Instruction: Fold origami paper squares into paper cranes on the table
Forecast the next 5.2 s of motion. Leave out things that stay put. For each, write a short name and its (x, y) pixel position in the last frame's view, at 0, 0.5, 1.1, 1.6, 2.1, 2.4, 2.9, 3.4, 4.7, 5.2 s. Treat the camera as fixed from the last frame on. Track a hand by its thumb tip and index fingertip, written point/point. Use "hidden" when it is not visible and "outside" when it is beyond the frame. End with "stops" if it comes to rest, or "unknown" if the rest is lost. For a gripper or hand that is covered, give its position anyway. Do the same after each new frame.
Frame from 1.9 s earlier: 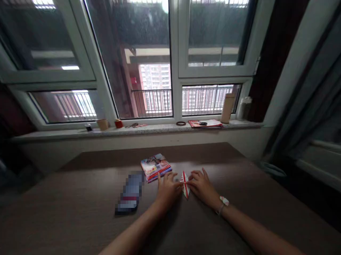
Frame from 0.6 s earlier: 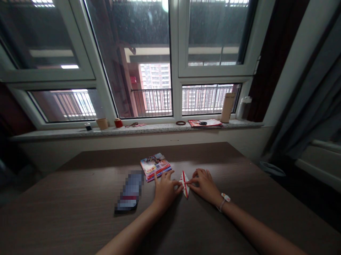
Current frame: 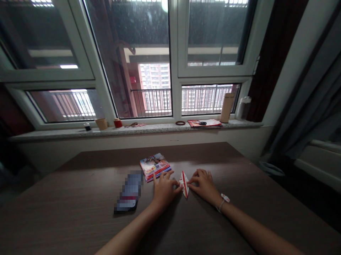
folded red and white origami paper: (184, 184) (184, 184) (184, 184) (184, 184) (184, 183) (185, 183) (185, 187) (187, 190) (184, 176) (184, 180)
left hand: (181, 187)/(180, 185) (181, 187)/(180, 185) (181, 188)/(184, 184) (181, 188)/(182, 185) (180, 186)/(179, 186) (180, 185)/(180, 183) (180, 186)/(181, 179) (178, 185)/(178, 183) (175, 177)/(177, 175) (178, 182)/(180, 178)
right hand: (188, 184)/(188, 184) (188, 185)/(190, 185) (188, 185)/(185, 183) (188, 184)/(186, 183) (188, 184)/(190, 185) (188, 184)/(189, 183) (189, 183)/(185, 181) (188, 186)/(186, 182) (193, 179)/(192, 181) (190, 183)/(188, 184)

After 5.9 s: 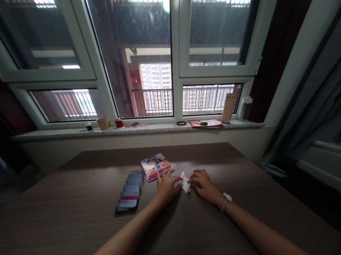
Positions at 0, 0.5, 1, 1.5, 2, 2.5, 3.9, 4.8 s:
left hand: (180, 185)/(182, 179) (181, 186)/(183, 182) (180, 182)/(181, 182) (180, 183)/(181, 178) (182, 184)/(182, 183) (182, 187)/(184, 182) (185, 189)/(186, 186) (183, 188)/(182, 187)
right hand: (193, 184)/(187, 184) (191, 184)/(188, 183) (190, 180)/(189, 183) (190, 178)/(190, 180) (190, 182)/(189, 183) (190, 185)/(188, 185) stops

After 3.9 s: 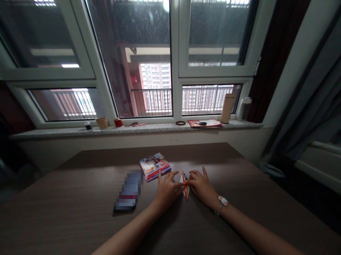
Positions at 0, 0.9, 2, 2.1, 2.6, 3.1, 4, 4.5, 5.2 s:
left hand: (183, 188)/(185, 186) (182, 188)/(180, 187) (181, 188)/(183, 184) (182, 188)/(184, 184) (181, 187)/(181, 186) (181, 187)/(180, 186) (181, 186)/(182, 179) (182, 188)/(182, 179) (182, 187)/(183, 184)
right hand: (188, 184)/(184, 186) (189, 185)/(189, 185) (189, 186)/(186, 185) (189, 186)/(186, 184) (189, 186)/(188, 185) (189, 184)/(193, 187) (191, 186)/(186, 184) (190, 187)/(187, 187) (190, 186)/(189, 187)

